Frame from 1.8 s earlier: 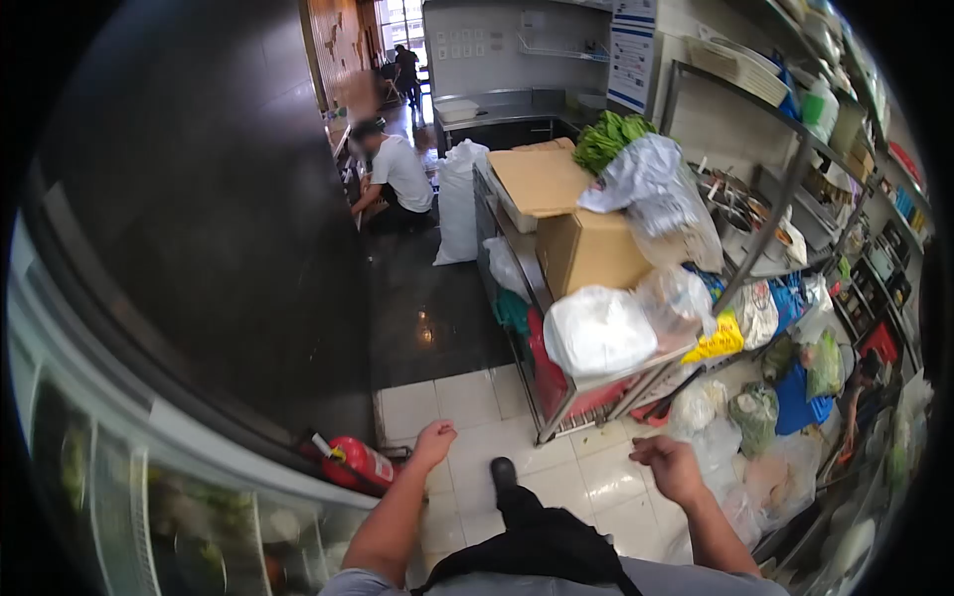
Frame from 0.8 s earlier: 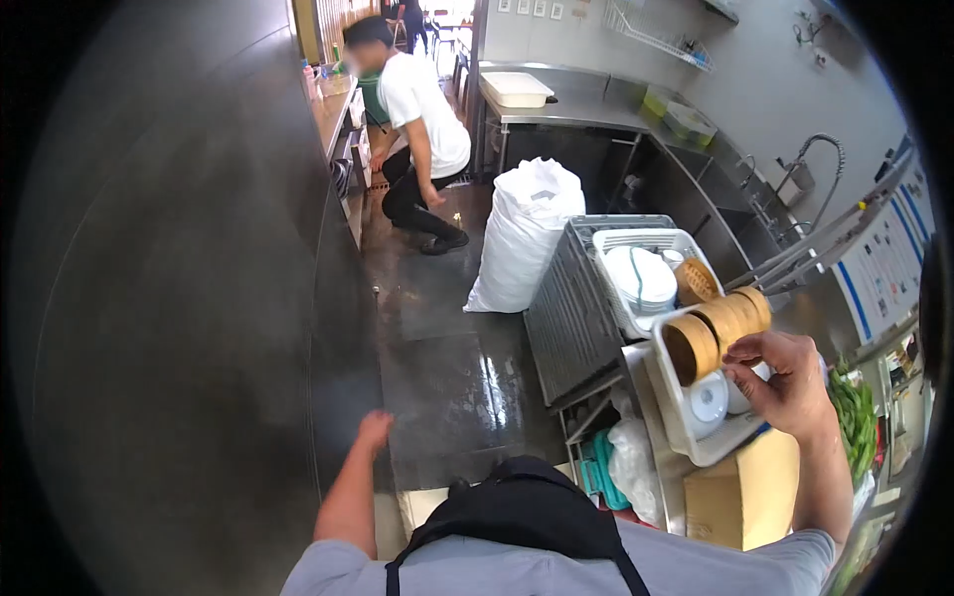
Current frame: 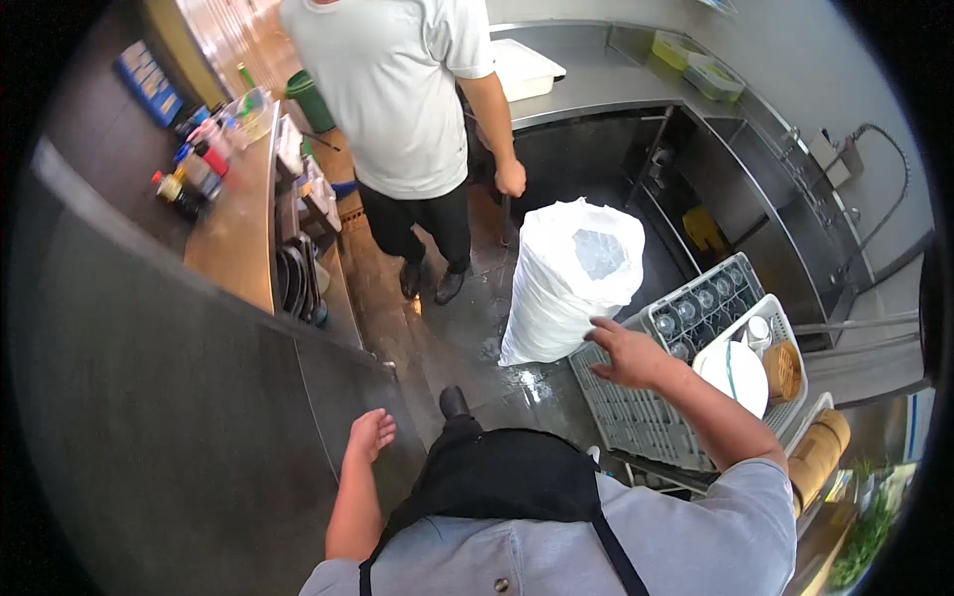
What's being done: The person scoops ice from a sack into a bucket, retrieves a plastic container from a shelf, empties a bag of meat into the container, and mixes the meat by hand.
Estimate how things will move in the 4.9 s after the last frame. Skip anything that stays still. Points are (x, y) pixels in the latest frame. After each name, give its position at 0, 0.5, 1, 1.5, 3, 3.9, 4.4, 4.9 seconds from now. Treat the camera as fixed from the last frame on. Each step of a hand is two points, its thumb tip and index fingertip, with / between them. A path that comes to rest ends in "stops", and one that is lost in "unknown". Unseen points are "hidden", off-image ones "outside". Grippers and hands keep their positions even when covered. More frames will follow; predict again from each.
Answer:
clear glass mug: hidden hidden hidden hidden outside hidden hidden (403, 72)
white sack of ice: (569, 280) (569, 280) (585, 273) (593, 305) hidden (582, 279) stops
left hand: (384, 412)/(388, 413) (485, 196)/(494, 186) (516, 127)/(517, 119) (516, 62)/(522, 57) outside outside (472, 33)/(454, 29) (196, 284)/(178, 318)
right hand: (597, 369)/(594, 342) (546, 431)/(560, 434) (543, 199)/(551, 192) (616, 262)/(614, 271) outside outside outside (411, 67)/(412, 68)

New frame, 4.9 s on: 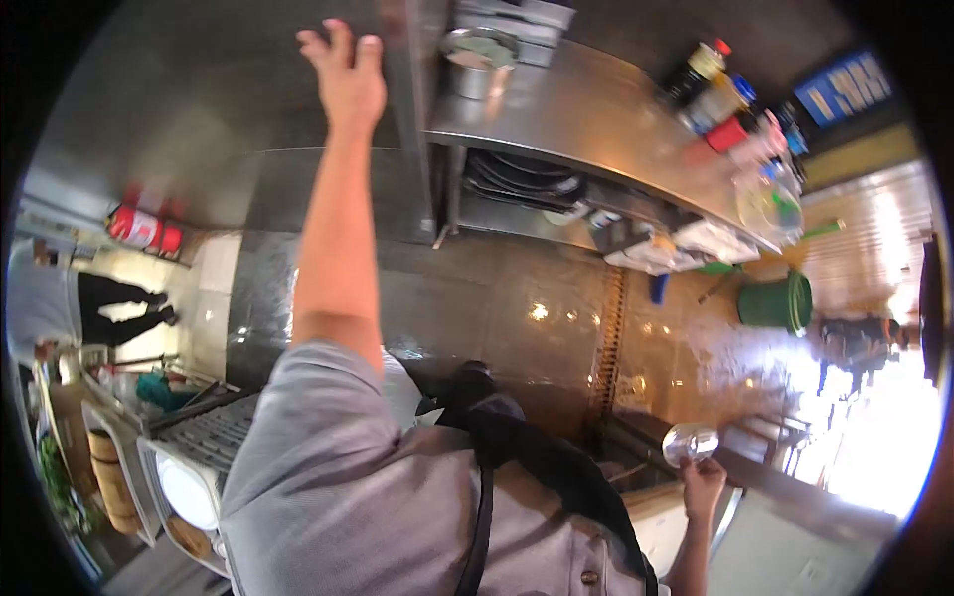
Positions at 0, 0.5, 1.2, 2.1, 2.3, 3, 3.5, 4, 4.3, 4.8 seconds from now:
clear glass mug: (690, 444) (546, 301) (178, 248) (87, 259) (74, 278) (73, 257) (60, 268) (58, 264) (48, 277) (42, 282)
left hand: (373, 37)/(337, 19) (318, 108)/(310, 84) (234, 396)/(245, 399) (89, 308)/(95, 318) (78, 301)/(84, 307) (70, 311)/(73, 313) (79, 325)/(83, 327) (63, 309)/(66, 309) (64, 302)/(67, 303) (40, 310)/(42, 311)
right hand: (687, 459)/(687, 460) (554, 310)/(556, 314) (180, 239)/(190, 232) (88, 253)/(91, 254) (74, 273)/(78, 274) (73, 255)/(76, 257) (59, 267)/(62, 268) (57, 263)/(60, 264) (47, 275)/(50, 275) (42, 280)/(44, 280)

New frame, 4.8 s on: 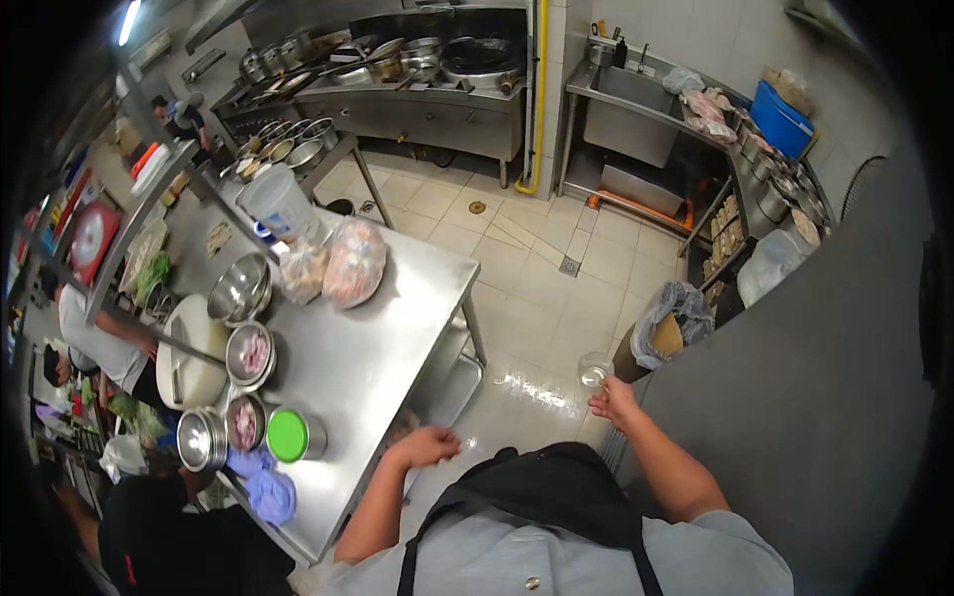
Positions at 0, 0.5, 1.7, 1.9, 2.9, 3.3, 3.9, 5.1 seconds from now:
clear glass mug: (595, 371) (558, 205) (391, 115) (385, 109) (379, 116) (384, 114) (376, 144) (304, 194)
translucent plastic pitcher: (279, 204) (279, 204) (279, 204) (279, 204) (279, 204) (279, 204) (279, 204) (315, 165)
large black wok: (480, 58) (480, 58) (469, 46) (467, 45) (461, 40) (462, 38) hidden hidden
left hand: (459, 449)/(457, 449) (548, 221)/(534, 198) (405, 112)/(384, 118) (398, 105)/(378, 113) (391, 113)/(371, 119) (396, 111)/(376, 116) (388, 135)/(365, 150) (315, 189)/(294, 202)
right hand: (599, 379)/(595, 388) (573, 201)/(568, 218) (460, 59)/(464, 56) (453, 60)/(458, 62) (451, 53)/(457, 55) (451, 53)/(457, 55) (347, 109)/(336, 104) (325, 131)/(316, 130)

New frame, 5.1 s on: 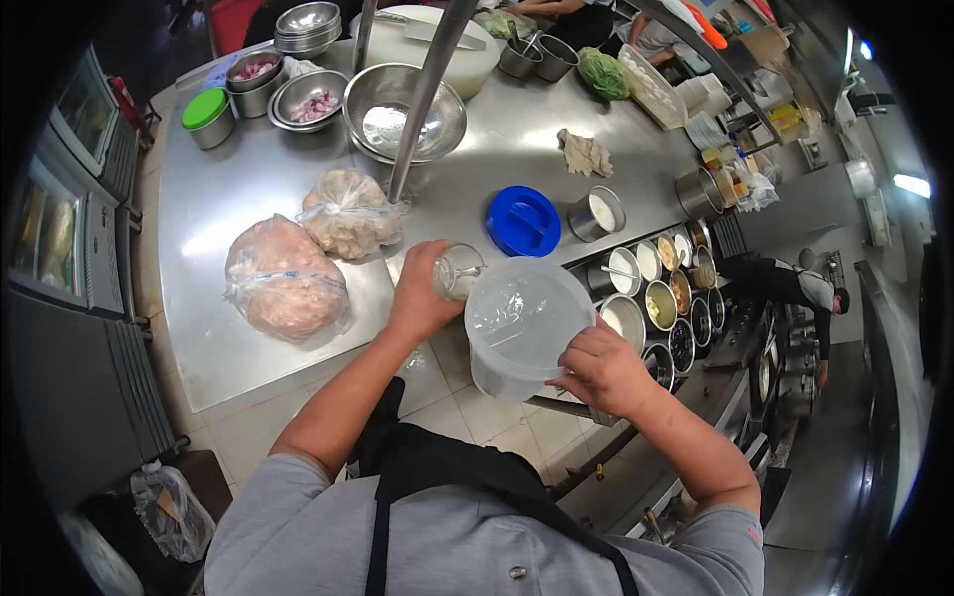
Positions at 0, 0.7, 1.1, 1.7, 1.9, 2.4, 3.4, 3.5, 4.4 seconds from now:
clear glass mug: (458, 273) (484, 309) (487, 320) (487, 327) (491, 330) (492, 336) (418, 357) (416, 355) (444, 289)
translucent plastic pitcher: (528, 328) (537, 372) (539, 379) (539, 385) (541, 388) (538, 388) hidden hidden hidden
round blue lid: (523, 222) (523, 222) (523, 222) (523, 222) (523, 222) (523, 222) (523, 222) (523, 222) (502, 286)
left hand: (461, 299)/(445, 244) (489, 331)/(479, 282) (492, 341)/(483, 294) (489, 351)/(484, 300) (493, 354)/(487, 304) (499, 361)/(489, 310) (438, 386)/(407, 328) (438, 384)/(406, 326) (461, 312)/(431, 267)
right hand: (560, 384)/(572, 366) (569, 416)/(580, 392) (573, 425)/(582, 403) (573, 426)/(583, 406) (576, 429)/(584, 410) (574, 440)/(582, 429) (495, 291)/(495, 280) (498, 284)/(497, 272) (521, 339)/(523, 326)

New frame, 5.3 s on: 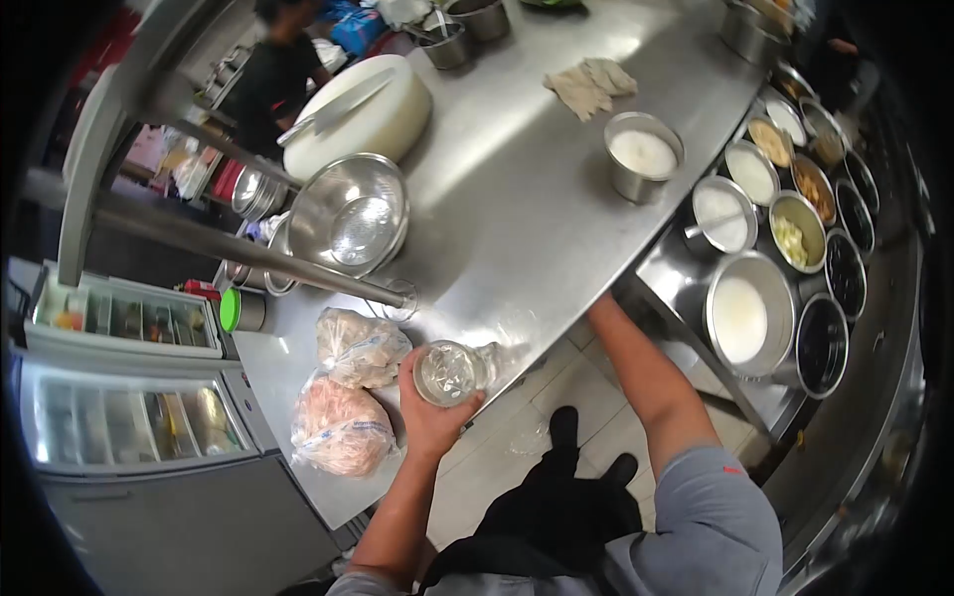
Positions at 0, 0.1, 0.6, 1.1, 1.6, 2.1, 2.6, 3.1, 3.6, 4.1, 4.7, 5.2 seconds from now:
clear glass mug: (447, 372) (446, 383) outside hidden hidden hidden hidden hidden hidden hidden hidden outside
left hand: (480, 395)/(424, 351) (482, 410)/(424, 356) outside unknown
right hand: (553, 267)/(557, 246) (555, 268)/(559, 245) (641, 451)/(647, 416) (703, 524)/(714, 514) (707, 518)/(715, 514) (706, 513)/(714, 508) (698, 507)/(705, 503) (694, 505)/(702, 501) (694, 504)/(702, 501) (694, 501)/(703, 494) (693, 502)/(700, 498) (694, 523)/(703, 515)

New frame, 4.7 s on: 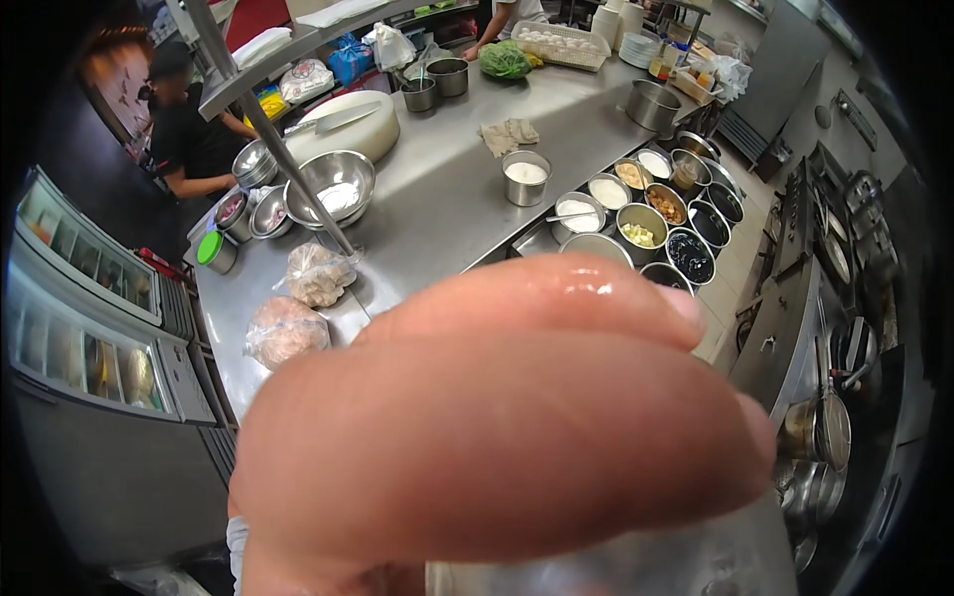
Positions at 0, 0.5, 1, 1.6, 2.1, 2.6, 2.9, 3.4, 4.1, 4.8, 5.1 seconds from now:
clear glass mug: (626, 563) (535, 380) (453, 310) hidden hidden hidden hidden hidden hidden hidden hidden
large black wok: (758, 573) (758, 573) (758, 573) (758, 573) (751, 593) (741, 593) (741, 593) (741, 593) hidden hidden hidden
left hand: (663, 566)/(684, 350) (533, 421)/(535, 318) (464, 317)/(451, 302) (460, 305)/(447, 303) (475, 438)/(465, 427) (512, 418)/(505, 416) (523, 426)/(517, 418) (531, 525)/(536, 531) outside unknown
right hand: (583, 460)/(591, 461) (585, 473)/(595, 471) (562, 558)/(573, 562) (605, 587)/(610, 590) (752, 568)/(746, 572) (739, 569)/(756, 575) outside outside outside unknown

